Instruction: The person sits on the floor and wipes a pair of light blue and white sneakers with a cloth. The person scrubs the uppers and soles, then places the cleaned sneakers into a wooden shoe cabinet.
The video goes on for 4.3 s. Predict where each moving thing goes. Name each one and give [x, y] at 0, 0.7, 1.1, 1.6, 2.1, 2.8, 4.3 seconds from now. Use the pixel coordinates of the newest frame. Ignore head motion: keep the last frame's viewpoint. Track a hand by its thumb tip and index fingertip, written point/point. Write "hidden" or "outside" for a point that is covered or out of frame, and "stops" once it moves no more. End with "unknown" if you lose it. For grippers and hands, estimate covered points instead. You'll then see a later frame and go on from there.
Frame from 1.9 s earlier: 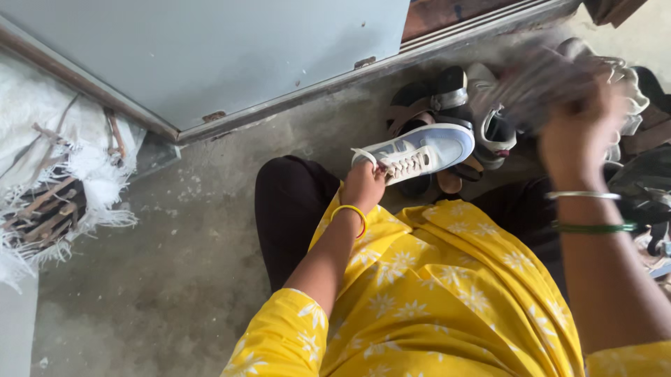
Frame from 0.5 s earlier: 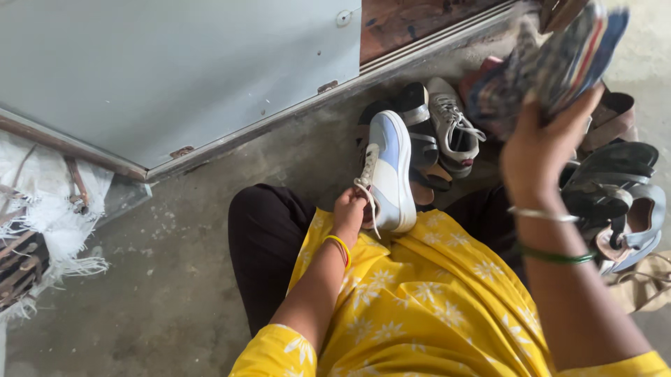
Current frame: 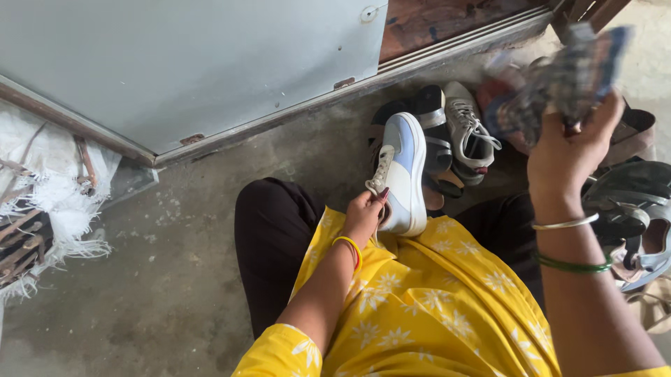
light blue and white sneaker: [402, 174] [402, 175] [399, 173] [399, 160] [397, 172] [397, 172] [426, 166]
blue checkered cloth: [561, 84] [477, 132] [467, 156] [401, 187] [423, 187] [436, 162] [461, 222]
left hand: [384, 197]/[385, 200] [398, 206]/[390, 203] [381, 194]/[372, 212] [382, 198]/[388, 201] [391, 198]/[389, 197] [392, 200]/[389, 202] [429, 208]/[427, 185]
right hand: [533, 125]/[553, 107] [451, 170]/[452, 152] [493, 165]/[485, 158] [405, 217]/[409, 181] [425, 177]/[425, 158] [441, 161]/[450, 137] [461, 209]/[468, 201]

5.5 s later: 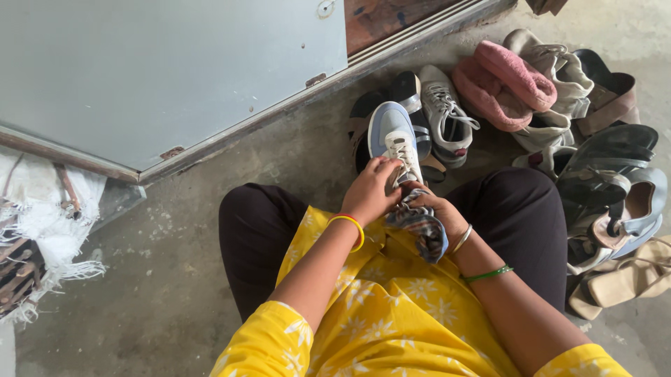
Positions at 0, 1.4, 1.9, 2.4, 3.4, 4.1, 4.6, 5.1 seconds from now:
light blue and white sneaker: [396, 149] [408, 162] [401, 163] [399, 151] [387, 155] [378, 170] [372, 163] [372, 167]
blue checkered cloth: [419, 222] [427, 218] [452, 195] [428, 208] [440, 194] [430, 153] [400, 215] [395, 225]
left hand: [401, 190]/[401, 161] [406, 99]/[402, 101] [400, 166]/[396, 143] [409, 185]/[412, 182] [392, 183]/[393, 176] [351, 192]/[357, 178] stops
right hand: [412, 200]/[397, 180] [429, 203]/[413, 190] [466, 171]/[460, 169] [422, 202]/[430, 190] [449, 168]/[452, 162] [450, 135]/[450, 124] [416, 207]/[388, 190] [409, 214]/[391, 204]

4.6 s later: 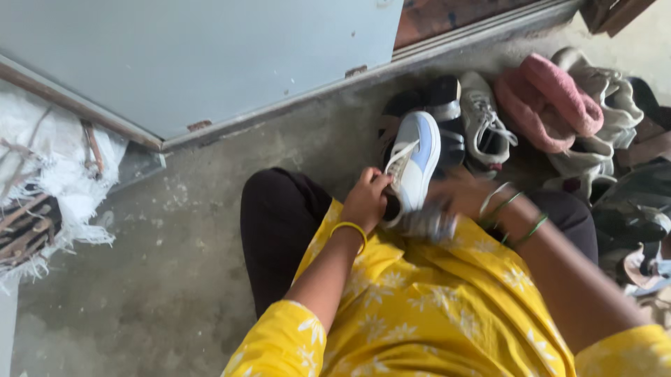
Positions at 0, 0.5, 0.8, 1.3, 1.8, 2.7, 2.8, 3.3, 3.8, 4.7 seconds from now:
light blue and white sneaker: [410, 165] [409, 170] [405, 174] [414, 174] [419, 174] [417, 146] [410, 152] [404, 170] stops
blue checkered cloth: [430, 222] [422, 232] [538, 83] [569, 89] [458, 194] [472, 171] [480, 172] [496, 125] [607, 78] [444, 175]
left hand: [382, 193]/[391, 181] [379, 195]/[389, 179] [372, 190]/[379, 176] [385, 192]/[391, 178] [406, 204]/[400, 190] [403, 157]/[399, 161] [398, 162]/[390, 161] [389, 184]/[376, 178] stops
right hand: [448, 216]/[421, 195] [439, 223]/[420, 210] [530, 106]/[534, 99] [551, 105]/[567, 101] [472, 194]/[473, 172] [481, 183]/[495, 171] [495, 183]/[514, 163] [463, 174]/[468, 150] [525, 113]/[560, 80] [470, 180]/[474, 169]

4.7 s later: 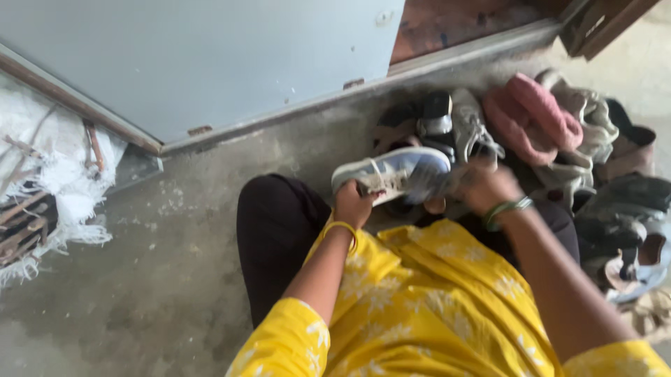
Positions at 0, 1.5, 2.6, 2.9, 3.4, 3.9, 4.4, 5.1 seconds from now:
blue checkered cloth: [432, 181] [405, 156] [419, 225] [570, 83] [474, 97] [436, 185] [411, 189] [520, 96]
left hand: [377, 192]/[363, 186] [381, 204]/[376, 203] [380, 197]/[373, 197] [377, 189]/[371, 202] [372, 188]/[369, 205] [371, 195]/[370, 200] [373, 196]/[371, 201] [386, 205]/[362, 176]
right hand: [456, 186]/[460, 175] [416, 192]/[415, 166] [425, 203]/[422, 193] [550, 112]/[543, 107] [477, 143]/[483, 132] [449, 188]/[445, 178] [439, 182]/[438, 177] [517, 131]/[520, 128]

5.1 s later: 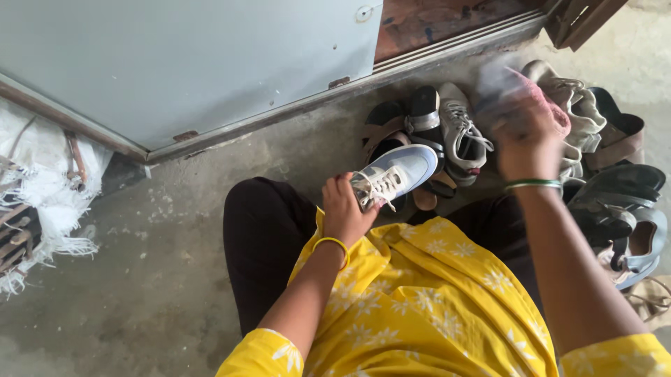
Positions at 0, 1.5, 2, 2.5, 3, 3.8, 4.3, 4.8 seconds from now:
light blue and white sneaker: [390, 178] [398, 187] [401, 189] [399, 193] [393, 188] [402, 183] [406, 180] [397, 183]
blue checkered cloth: [503, 92] [403, 248] [514, 144] [444, 160] [413, 149] [452, 178] [467, 173] [417, 211]
left hand: [377, 206]/[351, 177] [382, 202]/[366, 192] [379, 211]/[383, 184] [373, 215]/[375, 196] [375, 218]/[375, 188] [369, 214]/[372, 172] [375, 194]/[370, 189] [380, 187]/[377, 188]
right hand: [503, 127]/[505, 124] [433, 225]/[426, 214] [490, 157]/[518, 147] [466, 182]/[455, 167] [429, 172]/[427, 154] [458, 178]/[471, 174] [482, 174]/[482, 168] [435, 220]/[437, 207]

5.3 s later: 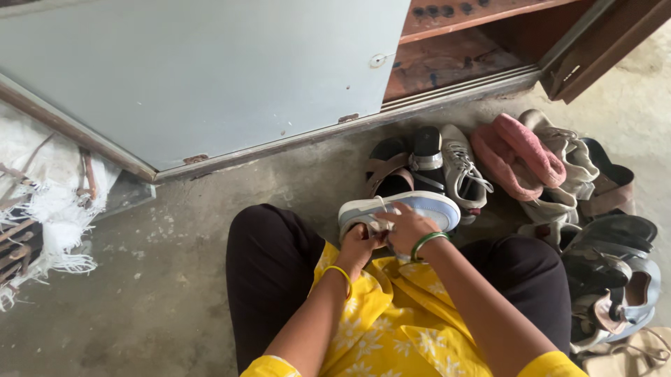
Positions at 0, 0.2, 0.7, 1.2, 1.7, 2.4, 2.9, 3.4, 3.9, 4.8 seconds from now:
light blue and white sneaker: [398, 213] [398, 214] [400, 221] [399, 225] [389, 223] [420, 212] [420, 211] [419, 214] [411, 213] [401, 214]
blue checkered cloth: [420, 261] [422, 267] [425, 284] [425, 268] [406, 175] [453, 240] [456, 217] [436, 189] [432, 180] [467, 128]
left hand: [381, 236]/[382, 227] [378, 240]/[382, 227] [378, 224]/[382, 223] [381, 233]/[382, 231] [379, 236]/[381, 237] [415, 241]/[416, 235] [410, 234]/[410, 226] [408, 234]/[409, 226] [401, 229]/[399, 227] [380, 229]/[372, 223]
right hand: [393, 235]/[380, 212] [388, 238]/[380, 211] [424, 282]/[405, 258] [427, 259]/[424, 246] [432, 212]/[428, 205] [465, 233]/[462, 225] [464, 226]/[463, 214] [456, 206]/[460, 196] [457, 215]/[456, 199] [482, 165]/[476, 141]

